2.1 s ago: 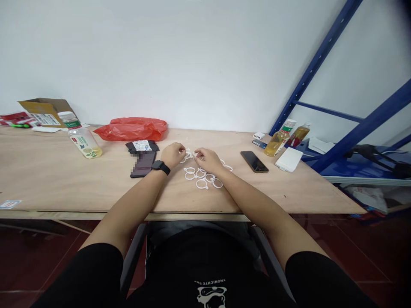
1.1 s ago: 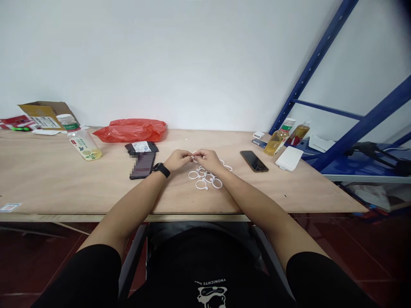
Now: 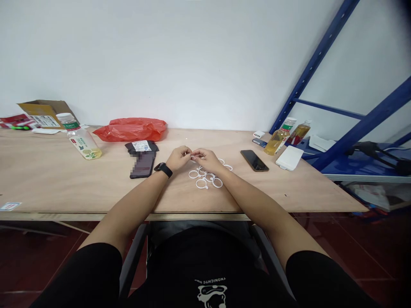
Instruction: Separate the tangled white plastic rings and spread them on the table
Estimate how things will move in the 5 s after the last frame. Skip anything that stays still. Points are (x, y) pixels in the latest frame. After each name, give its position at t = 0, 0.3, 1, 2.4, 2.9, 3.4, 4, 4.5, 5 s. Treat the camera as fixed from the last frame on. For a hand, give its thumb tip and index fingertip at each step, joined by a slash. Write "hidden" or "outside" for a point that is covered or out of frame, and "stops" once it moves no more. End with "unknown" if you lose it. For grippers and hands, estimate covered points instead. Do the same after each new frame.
white plastic ring: (193, 174) (193, 174) (193, 174) (195, 173) (191, 167) (193, 167) (193, 167) (192, 167) (197, 155)
left hand: (190, 155)/(191, 156) (185, 154)/(186, 152) (196, 161)/(196, 164) (197, 175)/(201, 173) (194, 162)/(196, 161) (192, 151)/(192, 150) (189, 154)/(191, 154) (187, 152)/(188, 150) (187, 152)/(188, 151)
right hand: (192, 158)/(190, 154) (198, 160)/(196, 159) (198, 160)/(197, 161) (201, 153)/(199, 150) (203, 162)/(203, 160) (200, 159)/(199, 157) (195, 159)/(192, 156) (191, 170)/(189, 171) (205, 160)/(201, 160)

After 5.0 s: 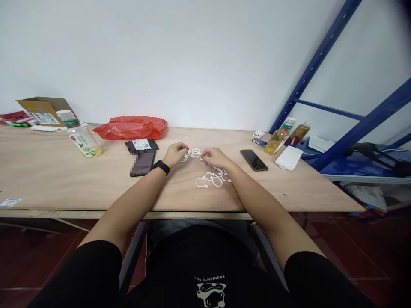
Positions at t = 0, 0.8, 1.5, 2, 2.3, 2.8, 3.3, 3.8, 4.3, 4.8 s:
white plastic ring: hidden hidden hidden hidden hidden hidden (221, 160) (223, 157) (199, 155) (199, 160)
left hand: (187, 151)/(188, 150) (185, 153)/(189, 156) (191, 158)/(194, 156) (194, 155)/(196, 150) (198, 155)/(197, 157) (200, 156)/(199, 157) (191, 157)/(191, 155) (194, 155)/(194, 155) (199, 158)/(199, 159) (198, 158)/(199, 161)
right hand: (205, 159)/(201, 159) (210, 149)/(207, 154) (210, 153)/(205, 148) (208, 154)/(205, 151) (199, 154)/(198, 153) (203, 154)/(200, 153) (223, 157)/(218, 154) (223, 154)/(220, 154) (201, 152)/(195, 150) (203, 155)/(200, 156)

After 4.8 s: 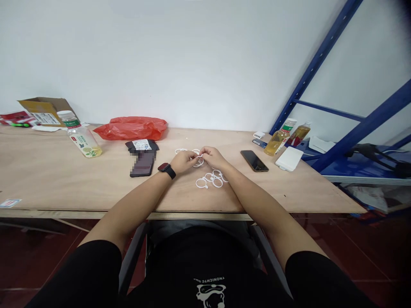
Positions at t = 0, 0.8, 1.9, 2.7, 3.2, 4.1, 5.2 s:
white plastic ring: hidden (219, 164) (199, 160) (203, 155) (209, 154) hidden hidden
white plastic ring: hidden (215, 167) hidden hidden (215, 165) (200, 161) (203, 157)
left hand: (199, 158)/(199, 161) (190, 155)/(190, 154) (197, 158)/(202, 157) (195, 154)/(198, 147) (200, 164)/(202, 163) (200, 158)/(202, 158) (197, 156)/(199, 154)
right hand: (203, 156)/(200, 156) (220, 160)/(215, 157) (199, 159)/(202, 159) (204, 156)/(207, 155) (215, 164)/(216, 164) (200, 159)/(200, 156) (220, 168)/(217, 162)

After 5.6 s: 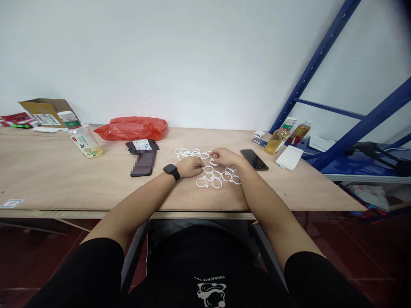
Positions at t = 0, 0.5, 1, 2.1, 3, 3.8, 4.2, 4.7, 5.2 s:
white plastic ring: (202, 182) (202, 182) (202, 182) (202, 172) (196, 160) hidden hidden hidden hidden
white plastic ring: (216, 183) (216, 183) (216, 183) (216, 183) (216, 183) (213, 173) stops
white plastic ring: (214, 162) (208, 158) (202, 161) (200, 154) hidden hidden hidden hidden hidden
white plastic ring: (209, 176) (209, 176) (209, 176) (209, 176) (211, 173) (211, 164) (212, 158) (210, 159) (203, 160)
left hand: (201, 169)/(205, 169) (198, 156)/(198, 152) (201, 158)/(200, 161) (203, 175)/(199, 176) (193, 155)/(197, 155) (187, 151)/(191, 155) (191, 155)/(194, 149) (194, 160)/(200, 155) (202, 157)/(203, 157)
right hand: (215, 162)/(210, 158) (208, 156)/(205, 154) (204, 157)/(202, 156) (209, 163)/(203, 163) (211, 174)/(207, 172) (212, 163)/(207, 162) (212, 156)/(208, 155) (212, 157)/(205, 154) (203, 157)/(200, 156)

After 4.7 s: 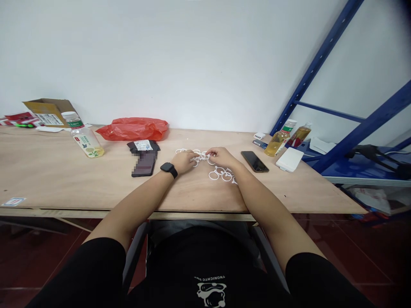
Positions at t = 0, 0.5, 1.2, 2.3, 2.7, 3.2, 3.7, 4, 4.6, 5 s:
white plastic ring: (214, 175) (214, 175) (214, 175) (214, 175) (214, 175) (214, 175) (213, 176) (210, 175) (203, 160) (204, 160)
left hand: (194, 161)/(200, 156) (202, 158)/(203, 158) (195, 154)/(195, 153) (200, 157)/(203, 159) (197, 158)/(202, 159) (194, 155)/(199, 151) (213, 173)/(214, 171) (208, 172)/(210, 172) (202, 156)/(202, 156) (204, 158)/(203, 158)
right hand: (212, 158)/(206, 155) (203, 158)/(201, 157) (214, 154)/(209, 148) (203, 158)/(201, 159) (203, 159)/(200, 159) (203, 156)/(200, 157) (214, 151)/(209, 146) (210, 154)/(208, 151) (206, 155)/(200, 156) (207, 154)/(202, 155)

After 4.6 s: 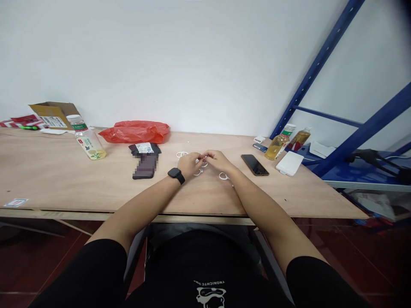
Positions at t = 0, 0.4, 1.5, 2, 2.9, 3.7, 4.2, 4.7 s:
white plastic ring: (223, 176) (223, 176) (223, 176) (223, 176) (223, 176) (226, 172) (214, 169) (210, 169)
white plastic ring: hidden hidden (215, 167) (212, 166) (210, 167) (207, 159) hidden hidden
left hand: (203, 159)/(202, 159) (205, 161)/(204, 161) (212, 164)/(213, 165) (213, 162)/(210, 165) (211, 163)/(208, 165) (198, 158)/(198, 156) (210, 161)/(213, 163) (208, 161)/(211, 159)
right hand: (206, 158)/(201, 159) (208, 157)/(203, 158) (214, 162)/(212, 160) (214, 161)/(214, 160) (212, 162)/(212, 161) (224, 169)/(225, 167) (214, 163)/(212, 164) (212, 162)/(210, 164)

